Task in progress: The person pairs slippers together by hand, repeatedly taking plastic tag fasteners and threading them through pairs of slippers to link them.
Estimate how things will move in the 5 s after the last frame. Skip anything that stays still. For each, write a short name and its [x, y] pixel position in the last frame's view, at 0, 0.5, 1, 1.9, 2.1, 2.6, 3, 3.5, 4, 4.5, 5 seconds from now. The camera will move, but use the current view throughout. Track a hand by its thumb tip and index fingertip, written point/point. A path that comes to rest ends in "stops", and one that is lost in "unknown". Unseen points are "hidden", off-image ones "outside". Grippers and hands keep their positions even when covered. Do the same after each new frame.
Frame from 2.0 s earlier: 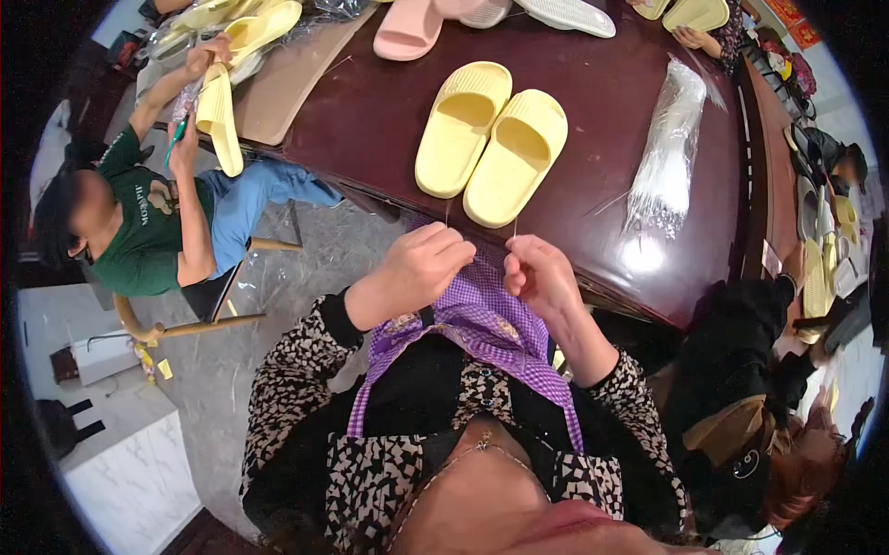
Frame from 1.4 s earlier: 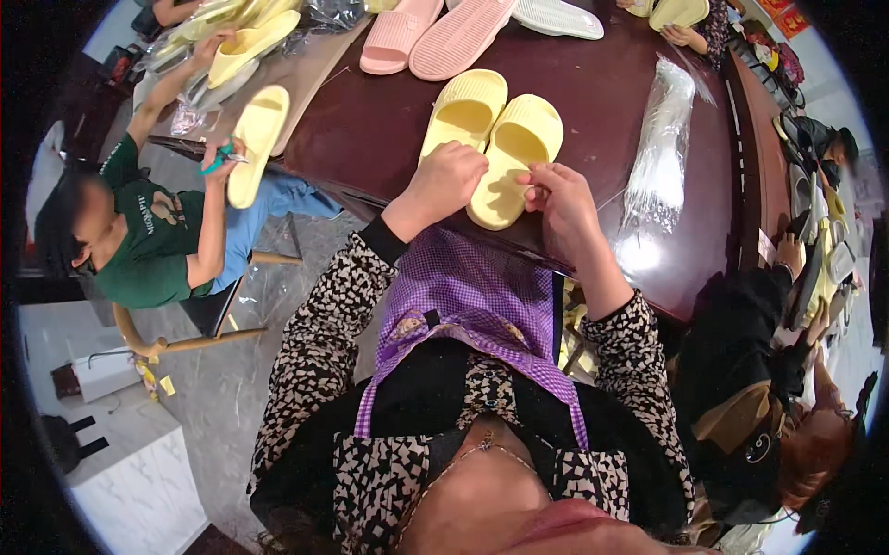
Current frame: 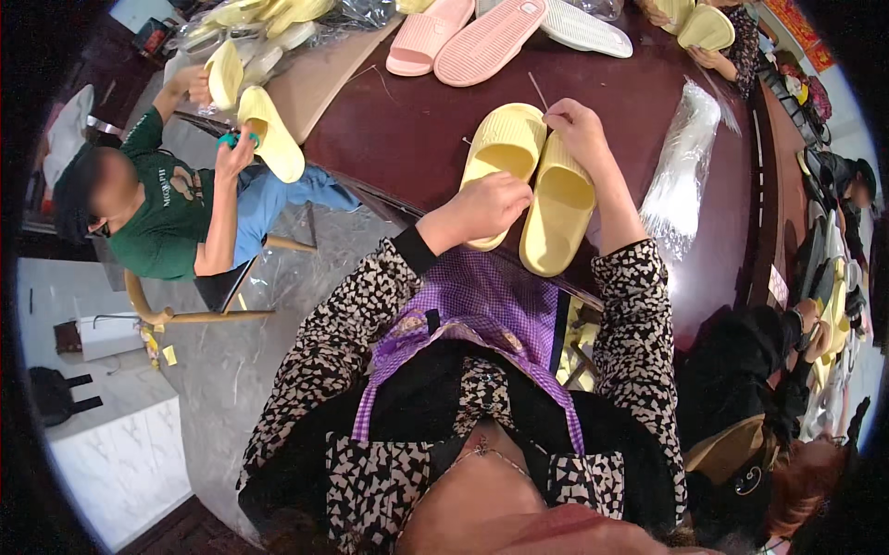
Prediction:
yellow slipper: [500, 160] [503, 162] [491, 175] [474, 190] [483, 185] [444, 221] stops
thin plastic tag fastener: [538, 93] [523, 101] [514, 101] [476, 109] [508, 94] [542, 112] [549, 122] [512, 125] stops
left hand: [525, 203]/[523, 198] [524, 211]/[523, 217] [503, 183]/[505, 177] [502, 190]/[502, 185] [507, 191]/[508, 183] [541, 145]/[541, 136] [525, 129]/[528, 131] [502, 121]/[506, 123] [499, 119]/[502, 122] [500, 127]/[505, 127] [500, 131]/[506, 130]
right hand: [551, 116]/[551, 112] [542, 121]/[541, 122] [533, 123]/[533, 122] [484, 122]/[485, 123] [515, 106]/[516, 106] [545, 135]/[543, 133] [556, 147]/[550, 141] [527, 145]/[522, 143] [519, 141]/[514, 140] stops

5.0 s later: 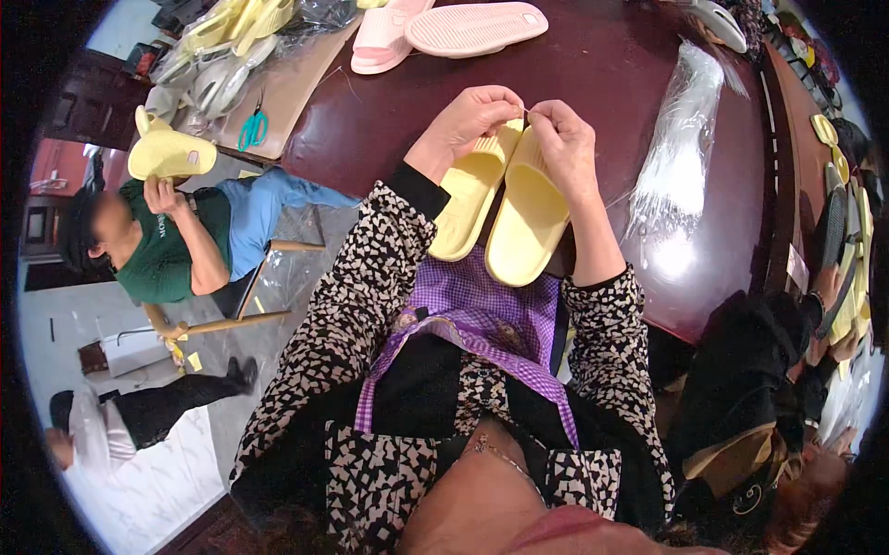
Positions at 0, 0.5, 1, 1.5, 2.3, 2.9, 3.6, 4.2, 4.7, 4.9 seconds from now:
yellow slipper: [472, 191] [472, 191] [472, 191] [472, 191] [526, 153] [694, 123] hidden hidden hidden hidden
yellow slipper: [529, 211] [529, 211] [529, 211] [529, 211] [590, 167] [741, 108] hidden hidden hidden hidden
pink slipper: [386, 33] [386, 33] [386, 33] [386, 33] [386, 33] [386, 33] [386, 33] [386, 33] [519, 49] [510, 56]
pink slipper: [476, 28] [476, 28] [476, 28] [476, 28] [476, 28] [476, 28] [541, 28] [565, 55] [564, 105] [564, 105]
thin plastic tag fastener: [526, 111] [532, 110] [536, 113] [539, 112] [560, 88] hidden hidden hidden hidden hidden
left hand: [519, 111]/[525, 110] [526, 111]/[530, 111] [522, 111]/[527, 112] [512, 102]/[515, 104] [490, 154]/[490, 149] [501, 151]/[505, 148] [491, 29]/[476, 14] [535, 100]/[534, 80] [502, 51]/[501, 34] [498, 49]/[496, 36]
right hand: [537, 116]/[533, 113] [536, 114]/[533, 113] [544, 121]/[540, 122] [566, 120]/[564, 115] [552, 158]/[568, 169] [707, 117]/[715, 123] [603, 101]/[594, 94] [631, 98]/[625, 90] [625, 100]/[618, 95] [620, 102]/[615, 98]

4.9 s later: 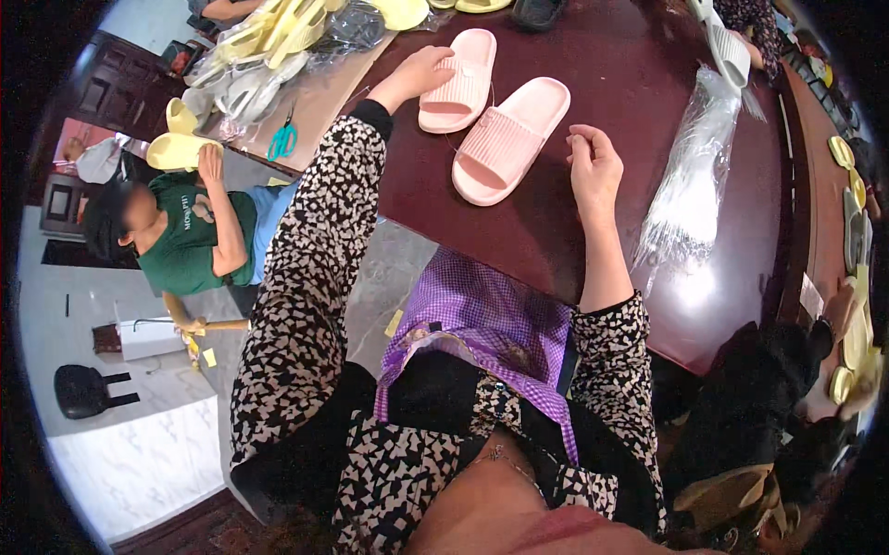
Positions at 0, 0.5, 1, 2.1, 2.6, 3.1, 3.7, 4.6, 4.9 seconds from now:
pink slipper: [458, 80] [430, 131] [411, 128] [425, 130] [489, 153] [840, 218] [827, 201] stops
pink slipper: [511, 140] [511, 140] [508, 147] [502, 141] [565, 178] hidden hidden [813, 140] [813, 140]
bag of plastic tag fasteners: [694, 169] [694, 169] [694, 169] [694, 169] [694, 169] [694, 169] [694, 169] [694, 169] [681, 189]
thin plastic tag fastener: hidden hidden hidden hidden hidden hidden hidden [609, 301] [595, 233]
left hand: [451, 68]/[452, 51] [427, 115]/[427, 108] [431, 138]/[429, 124] [421, 146]/[421, 136] [384, 167]/[384, 149] [414, 171]/[416, 162] [436, 201]/[439, 191] [600, 284]/[612, 278] [569, 250]/[580, 248]
right hand: [577, 136]/[573, 129] [561, 137]/[559, 130] [569, 132]/[567, 122] [461, 155]/[460, 128] [523, 170]/[523, 150] unknown

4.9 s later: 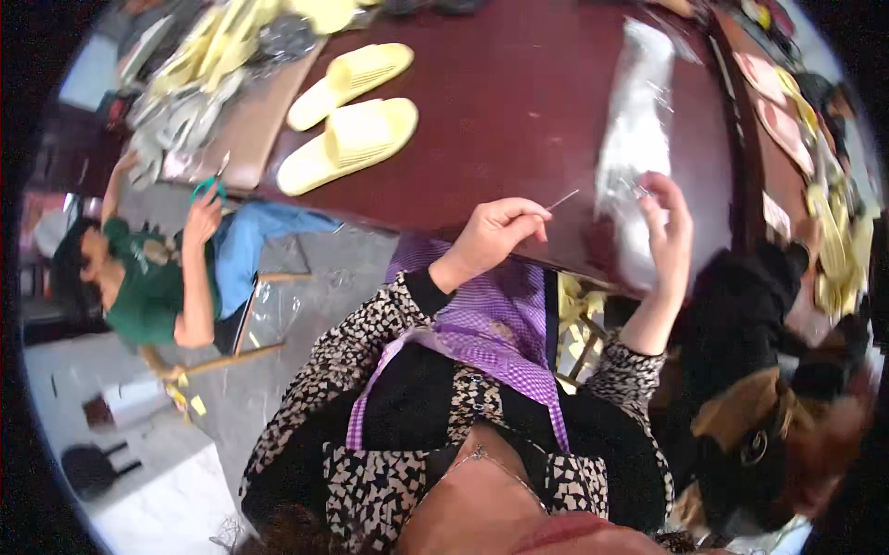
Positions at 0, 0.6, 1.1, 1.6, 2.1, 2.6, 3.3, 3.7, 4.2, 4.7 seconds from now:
yellow slipper: [351, 82] [351, 82] [351, 82] [359, 71] [367, 104] [420, 149] [408, 149] stops
yellow slipper: [349, 144] [349, 144] [349, 144] [358, 126] [413, 133] [483, 164] [435, 165] stops
bag of plastic tag fasteners: [636, 146] [624, 145] [626, 109] stops
thin plastic tag fastener: [560, 201] [534, 224] [510, 245] [504, 41] [517, 63] [547, 68] [496, 79] [501, 95] [480, 239] [503, 228]
left hand: [538, 222]/[548, 218] [307, 204]/[318, 198] [342, 160]/[351, 142] [341, 106]/[346, 80] [407, 115]/[381, 113] [458, 149]/[449, 146] [486, 178]/[492, 183] [458, 203]/[458, 198] [448, 272]/[443, 263] [459, 270]/[463, 257]
right hand: [644, 200]/[653, 176] [592, 157]/[593, 125] [443, 184]/[437, 186] [522, 106]/[514, 108] [523, 109]/[513, 109] [537, 109]/[528, 111] [490, 122]/[482, 123] [501, 152]/[498, 154] [500, 221]/[507, 233] [516, 234]/[522, 243]

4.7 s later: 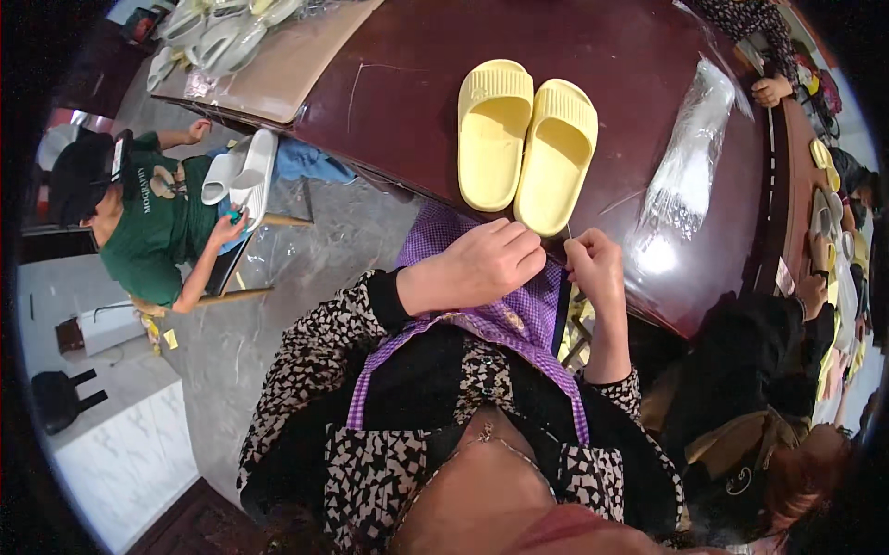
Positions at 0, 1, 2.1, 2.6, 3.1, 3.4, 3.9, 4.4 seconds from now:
yellow slipper: [493, 135] [493, 135] [493, 119] [492, 122] [478, 164] stops
thin plastic tag fastener: [567, 236] [554, 161] [581, 55] [510, 52] [548, 72] [564, 70] [540, 79] [538, 90]
left hand: [522, 269]/[530, 257] [513, 183]/[512, 179] [516, 138]/[516, 136] [518, 138]/[515, 136] [526, 93]/[531, 73] [536, 89]/[541, 89] [523, 80]/[539, 81] [522, 83]/[535, 91]
right hand: [571, 242]/[573, 252] [583, 164]/[592, 171] [582, 72]/[584, 73] [527, 62]/[523, 56] [558, 78]/[557, 74] [559, 85]/[559, 81] [547, 91]/[545, 89] [541, 99]/[543, 96]

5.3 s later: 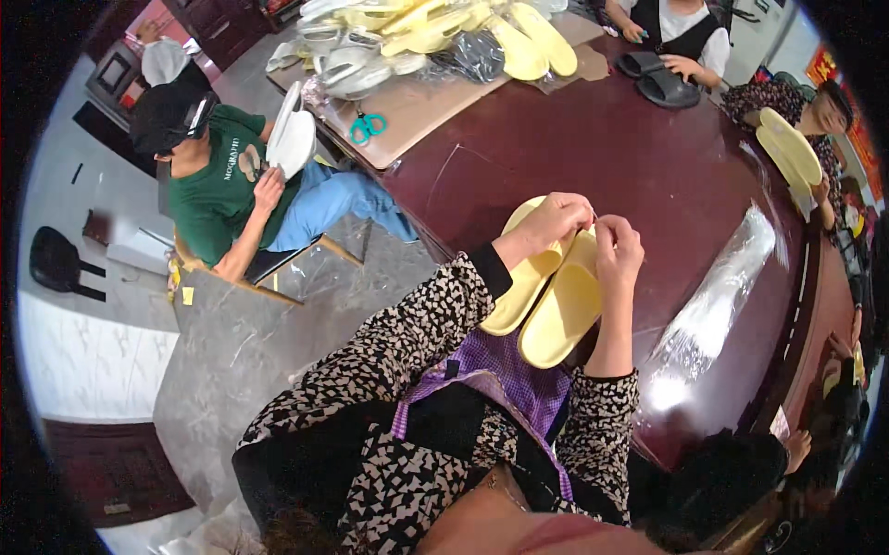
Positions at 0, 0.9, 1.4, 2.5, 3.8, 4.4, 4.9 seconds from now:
yellow slipper: [522, 271] [522, 271] [522, 271] [517, 252] [820, 346] [816, 355] [816, 355]
yellow slipper: [565, 301] [565, 301] [565, 301] [560, 274] [831, 366] stops
thin plastic tag fastener: [596, 219] [599, 218] hidden [578, 178] hidden hidden hidden
thin plastic tag fastener: hidden hidden hidden hidden [636, 324] [627, 325] [540, 360]
left hand: [586, 214]/[587, 227] [590, 218]/[591, 230] [535, 173]/[542, 166] [440, 198]/[418, 195] [349, 429]/[347, 419] [419, 311]/[421, 303] [546, 359]/[566, 343]
right hand: [603, 225]/[603, 219] [603, 225]/[603, 222] [603, 281]/[604, 275] [565, 253]/[582, 272] [859, 322]/[861, 321] [659, 340]/[660, 328] [561, 361]/[564, 357]

